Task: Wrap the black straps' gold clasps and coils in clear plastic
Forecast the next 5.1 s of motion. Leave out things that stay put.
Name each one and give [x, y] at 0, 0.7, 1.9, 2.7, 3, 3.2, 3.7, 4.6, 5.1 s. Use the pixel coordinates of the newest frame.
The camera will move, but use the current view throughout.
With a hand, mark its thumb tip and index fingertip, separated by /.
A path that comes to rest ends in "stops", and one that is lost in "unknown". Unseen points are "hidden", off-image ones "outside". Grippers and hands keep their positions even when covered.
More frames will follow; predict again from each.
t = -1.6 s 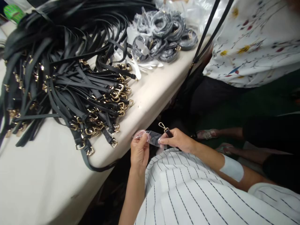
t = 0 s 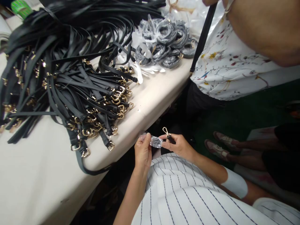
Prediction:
black strap with gold clasps: [171, 139] [168, 147] [167, 152] [169, 145] [168, 146] [169, 145] [167, 143] [159, 141] [159, 139]
clear plastic sleeve: [154, 141] [151, 140] [151, 143] [149, 140] [149, 140] [149, 139] [150, 138] [143, 136] [143, 134]
right hand: [161, 143]/[161, 140] [168, 144]/[167, 150] [167, 150]/[165, 156] [171, 143]/[167, 147] [169, 145]/[166, 149] [170, 143]/[166, 147] [168, 143]/[165, 146] [168, 142]/[167, 146] [166, 140]/[167, 147]

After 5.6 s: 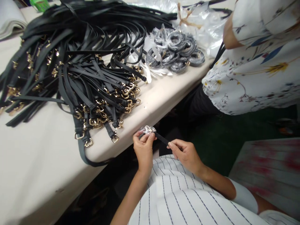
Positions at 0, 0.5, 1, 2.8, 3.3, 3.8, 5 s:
black strap with gold clasps: [162, 139] [159, 141] [159, 141] hidden hidden [151, 144] [157, 143]
clear plastic sleeve: [148, 130] [151, 133] [152, 133] hidden hidden hidden [154, 133]
left hand: [153, 133]/[143, 133] [151, 136]/[149, 133] [152, 138]/[152, 132] unknown

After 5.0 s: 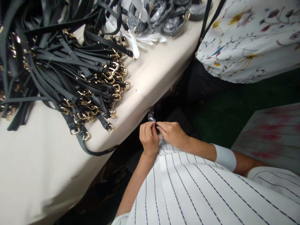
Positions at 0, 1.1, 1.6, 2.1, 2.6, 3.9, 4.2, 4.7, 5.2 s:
black strap with gold clasps: [156, 127] [159, 126] [160, 124] [157, 122] [156, 122] [152, 123] [149, 122] [153, 121] [154, 122]
clear plastic sleeve: [151, 117] [151, 117] [152, 121] [150, 120] [148, 121] [147, 119] [147, 120] [152, 121] [147, 122]
left hand: [153, 126]/[155, 123] [153, 125]/[155, 125] [152, 123]/[154, 122] [153, 125]/[155, 121] [152, 126]/[153, 125] [150, 126]/[149, 124] [149, 122]/[147, 121] [151, 124]/[152, 125] [144, 124]/[145, 125]
right hand: [158, 127]/[156, 129] [155, 120]/[155, 124] [162, 127]/[160, 128] [159, 120]/[160, 124] [157, 124]/[157, 124] [153, 120]/[155, 124] [150, 120]/[152, 123] [153, 121]/[156, 122] [161, 124]/[161, 124]

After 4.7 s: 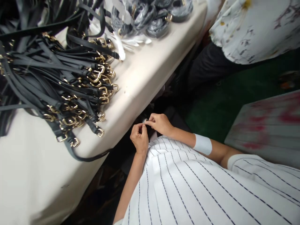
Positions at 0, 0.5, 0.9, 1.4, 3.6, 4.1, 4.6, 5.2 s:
black strap with gold clasps: [146, 122] [146, 123] [143, 122] [105, 111] [55, 68] hidden hidden hidden
clear plastic sleeve: [144, 121] [139, 123] [139, 122] [107, 126] hidden hidden hidden hidden
left hand: [144, 125]/[145, 125] [136, 125]/[137, 126] [141, 127]/[142, 128] [92, 116]/[92, 118] unknown
right hand: [145, 121]/[149, 123] [153, 124]/[153, 124] [147, 123]/[147, 121] [118, 114]/[105, 99] [93, 57]/[103, 62] unknown

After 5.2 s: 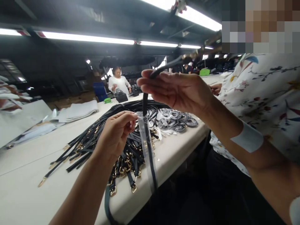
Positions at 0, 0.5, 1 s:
black strap with gold clasps: [146, 122] [141, 126] [143, 119]
right hand: [158, 75]/[144, 76] [135, 99]/[138, 108] [134, 91]/[137, 102]

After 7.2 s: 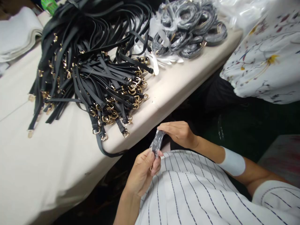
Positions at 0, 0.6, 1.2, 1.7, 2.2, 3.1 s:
black strap with gold clasps: [157, 141] [132, 144] [139, 148] [145, 152] [152, 158] [134, 149]
clear plastic sleeve: [157, 142] [127, 141] [137, 146] [144, 152] [152, 158] [134, 149]
left hand: [154, 151]/[163, 155] [122, 137]/[119, 130] [138, 153]/[144, 142] [143, 160]/[147, 158] [151, 168]/[152, 172] [121, 170]/[139, 154]
right hand: [165, 131]/[157, 130] [139, 153]/[145, 162] [144, 158]/[150, 165] [148, 163]/[159, 162] [155, 156]/[154, 154] [145, 143]/[138, 132]

